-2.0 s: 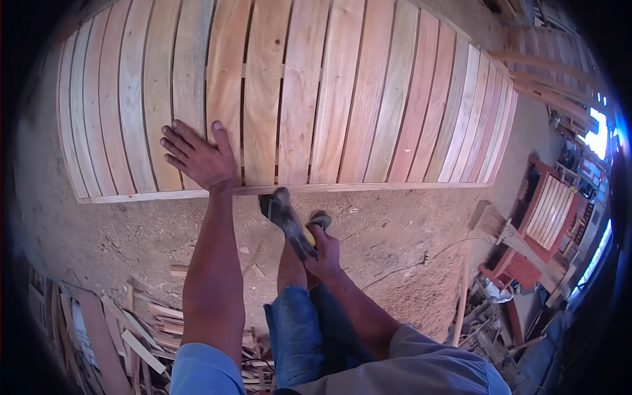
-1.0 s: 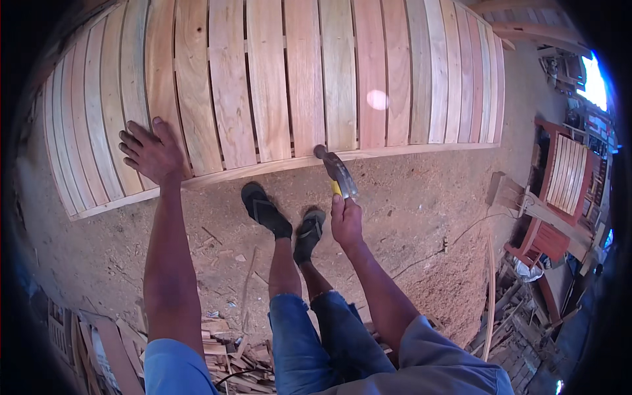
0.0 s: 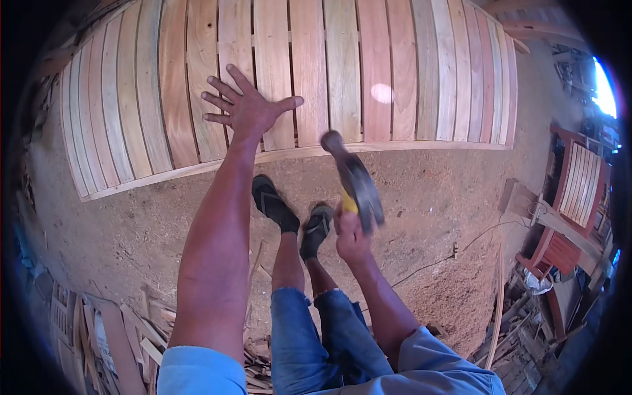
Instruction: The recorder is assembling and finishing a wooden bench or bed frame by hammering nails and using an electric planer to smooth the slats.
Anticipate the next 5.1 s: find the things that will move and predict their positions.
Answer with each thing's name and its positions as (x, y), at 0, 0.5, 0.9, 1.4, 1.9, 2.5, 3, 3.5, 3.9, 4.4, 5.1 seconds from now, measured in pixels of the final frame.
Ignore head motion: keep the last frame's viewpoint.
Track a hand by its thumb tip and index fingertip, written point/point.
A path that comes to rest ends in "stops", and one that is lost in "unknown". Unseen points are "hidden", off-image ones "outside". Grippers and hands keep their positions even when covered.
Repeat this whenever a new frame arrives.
claw hammer with yellow and black handle: (351, 197) (319, 189) (359, 224) (386, 220) (343, 241) (408, 312) (391, 316) (375, 343) (353, 378) (354, 392) outside
left hand: (301, 102)/(229, 70) (305, 102)/(235, 68) (307, 101)/(236, 66) (282, 121)/(240, 75) (281, 125)/(243, 81) outside outside outside outside outside outside
right hand: (334, 202)/(336, 203) (313, 198)/(318, 199) (330, 207)/(323, 208) (350, 208)/(336, 217) (344, 251)/(349, 259) (402, 324)/(406, 327) (394, 326)/(397, 326) (319, 353)/(321, 346) (335, 366)/(337, 361) (346, 386)/(347, 384) outside

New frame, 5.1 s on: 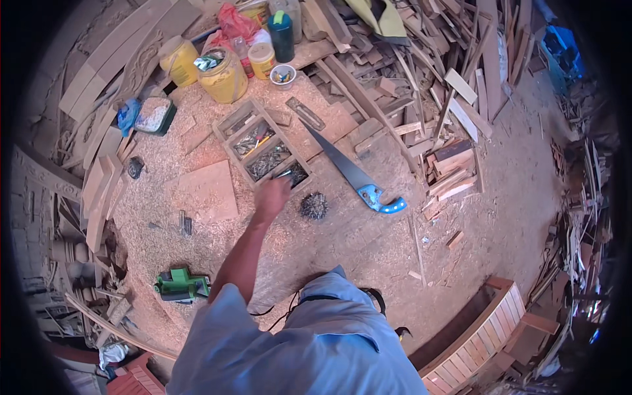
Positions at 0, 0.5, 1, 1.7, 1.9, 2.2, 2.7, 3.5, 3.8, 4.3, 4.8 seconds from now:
claw hammer with yellow and black handle: (402, 334) (397, 321) (394, 327) (381, 322) (378, 324) (383, 328) (377, 339) (397, 368) (409, 364) (444, 369) (440, 364)
thin metal nail punch: hidden hidden (266, 189) (262, 182) (260, 186) hidden hidden (504, 298) (496, 331) (486, 341) (485, 341)
left hand: (291, 186)/(290, 178) (297, 183)/(298, 181) (275, 191)/(275, 192) (259, 186)/(267, 186) (261, 183)/(268, 189) (274, 192)/(272, 188) (264, 168)/(267, 154) (505, 295)/(503, 295) (495, 325)/(493, 325) (484, 334)/(484, 334) (483, 333)/(483, 335)
right hand: (384, 347)/(389, 351) (388, 348)/(396, 350) (406, 364)/(399, 364) (374, 334)/(376, 341) (373, 336)/(373, 343) (374, 337)/(371, 345) (367, 339)/(360, 342) (398, 363)/(392, 363) (410, 361)/(404, 363) (441, 367)/(442, 371) (437, 362)/(440, 367)

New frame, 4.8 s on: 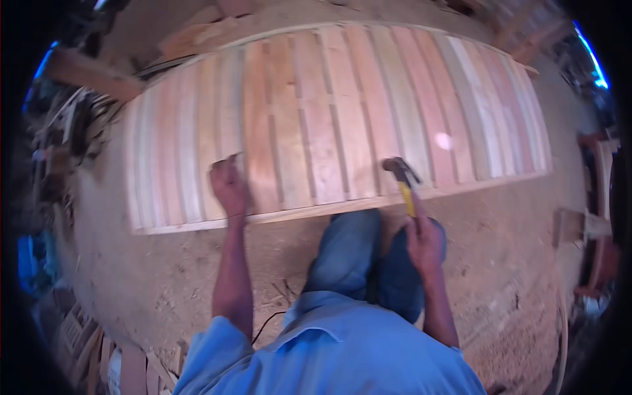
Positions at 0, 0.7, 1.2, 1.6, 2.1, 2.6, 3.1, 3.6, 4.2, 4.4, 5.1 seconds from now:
claw hammer with yellow and black handle: (408, 197) (413, 181) (414, 181) (417, 183) (419, 187) (457, 235) (419, 212) (426, 221) (438, 212) (428, 208) (503, 229)
thin metal nail punch: (233, 157) (208, 188) (147, 202) (138, 207) (138, 208) (127, 214) (135, 219) stops
small steel nail: hidden hidden hidden hidden hidden hidden (291, 157) (389, 173) (392, 182) (391, 182) hidden
left hand: (233, 165)/(235, 155) (210, 191)/(209, 184) (147, 206)/(144, 203) (140, 209)/(137, 206) (136, 209)/(133, 205) (125, 215)/(118, 210) (290, 163)/(288, 153) (385, 177)/(388, 172) (389, 184)/(390, 178) (387, 183)/(388, 176) (383, 155)/(382, 129)
right hand: (411, 220)/(416, 191) (414, 201)/(420, 176) (415, 200)/(421, 175) (417, 201)/(425, 177) (417, 206)/(426, 187) (446, 247)/(447, 240) (424, 233)/(438, 208) (420, 237)/(439, 214) (432, 232)/(451, 204) (425, 230)/(440, 199) (473, 234)/(504, 217)

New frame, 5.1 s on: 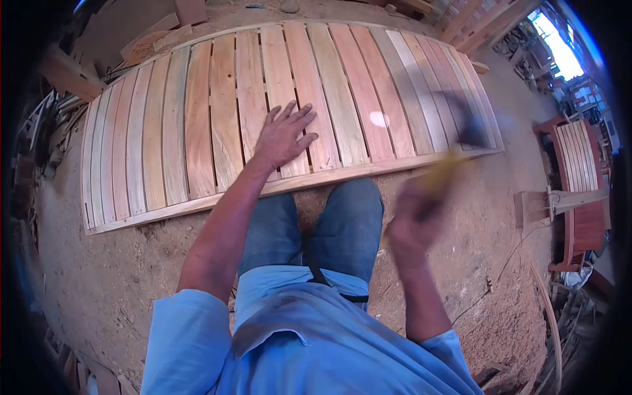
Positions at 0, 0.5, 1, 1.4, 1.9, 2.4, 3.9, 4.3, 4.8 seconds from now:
claw hammer with yellow and black handle: (441, 173) (362, 173) (348, 176) (363, 183) (349, 180) (351, 182) (359, 204) (364, 195) (366, 187)
thin metal nail punch: (86, 214) (86, 214) (86, 214) (86, 214) (88, 215) (90, 216) (128, 179) (292, 139) (315, 166)
left hand: (314, 136)/(313, 113) (315, 135)/(312, 111) (309, 137)/(307, 114) (241, 133)/(238, 120) (67, 238)/(63, 238) (92, 227)/(89, 228) (130, 184)/(131, 176) (286, 145)/(284, 145) (302, 165)/(303, 162)
right hand: (409, 185)/(439, 159) (363, 191)/(375, 157) (350, 198)/(354, 172) (364, 203)/(368, 175) (351, 202)/(354, 172) (352, 203)/(362, 171) (356, 226)/(372, 196) (353, 219)/(374, 187) (361, 207)/(380, 176)

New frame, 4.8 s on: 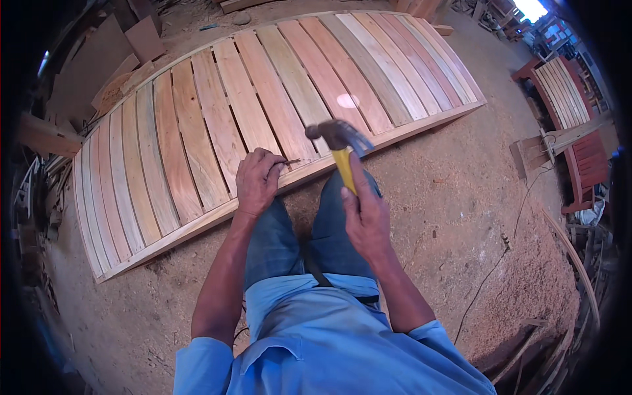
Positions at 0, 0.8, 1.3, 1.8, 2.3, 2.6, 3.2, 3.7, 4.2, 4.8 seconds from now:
claw hammer with yellow and black handle: (345, 170) (376, 154) (329, 180) (513, 143) (363, 154) (480, 131) (534, 144) (373, 163) (474, 144) (443, 175)
thin metal nail punch: (289, 162) (282, 160) (290, 164) (294, 159) (290, 156) (295, 159) (295, 160) (298, 160) (304, 161) (268, 160)
left hand: (280, 166)/(280, 162) (273, 165)/(275, 161) (281, 168)/(281, 164) (285, 163)/(285, 160) (282, 162)/(281, 160) (286, 163)/(285, 160) (286, 164)/(285, 160) (286, 165)/(287, 161) (292, 165)/(291, 162) (258, 166)/(256, 161)
right hand: (345, 192)/(355, 155) (371, 177)/(393, 135) (341, 201)/(351, 168) (479, 154)/(519, 111) (364, 178)/(380, 138) (419, 162)/(455, 117) (453, 159)/(506, 110) (371, 195)/(385, 153) (419, 173)/(464, 129) (422, 192)/(460, 154)

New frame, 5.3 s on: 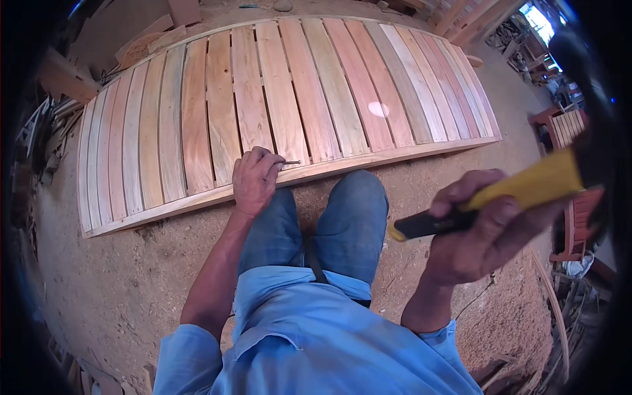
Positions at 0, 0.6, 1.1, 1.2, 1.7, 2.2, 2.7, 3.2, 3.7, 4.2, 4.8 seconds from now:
claw hammer with yellow and black handle: (528, 186) (424, 152) (333, 183) (352, 165) (331, 187) (519, 162) (480, 211) (428, 193) (374, 180) (367, 171) (377, 204)
thin metal nail punch: (289, 163) (286, 161) (291, 165) (284, 156) (292, 164) (285, 160) (283, 167) (228, 142) (166, 173) hidden hidden
slatted wooden bench frame: (276, 99) (276, 99) (276, 99) (276, 99) (276, 99) (276, 99) (276, 99) (276, 99) (276, 99) (269, 102) (277, 119)
left hand: (279, 165)/(280, 161) (276, 165)/(276, 160) (282, 169)/(282, 164) (278, 169)/(279, 163) (281, 170)/(284, 166) (275, 162)/(274, 157) (272, 171)/(273, 166) (218, 156)/(220, 148) (168, 184)/(171, 179) (157, 245)/(159, 237) (165, 236)/(172, 229)
right hand: (509, 199)/(550, 159) (400, 178)/(440, 133) (331, 202)/(338, 164) (349, 192)/(371, 150) (338, 203)/(348, 169) (497, 185)/(539, 142) (443, 227)/(408, 201) (395, 203)/(404, 185) (387, 177)/(375, 176) (382, 167)/(367, 164) (393, 186)/(383, 182)

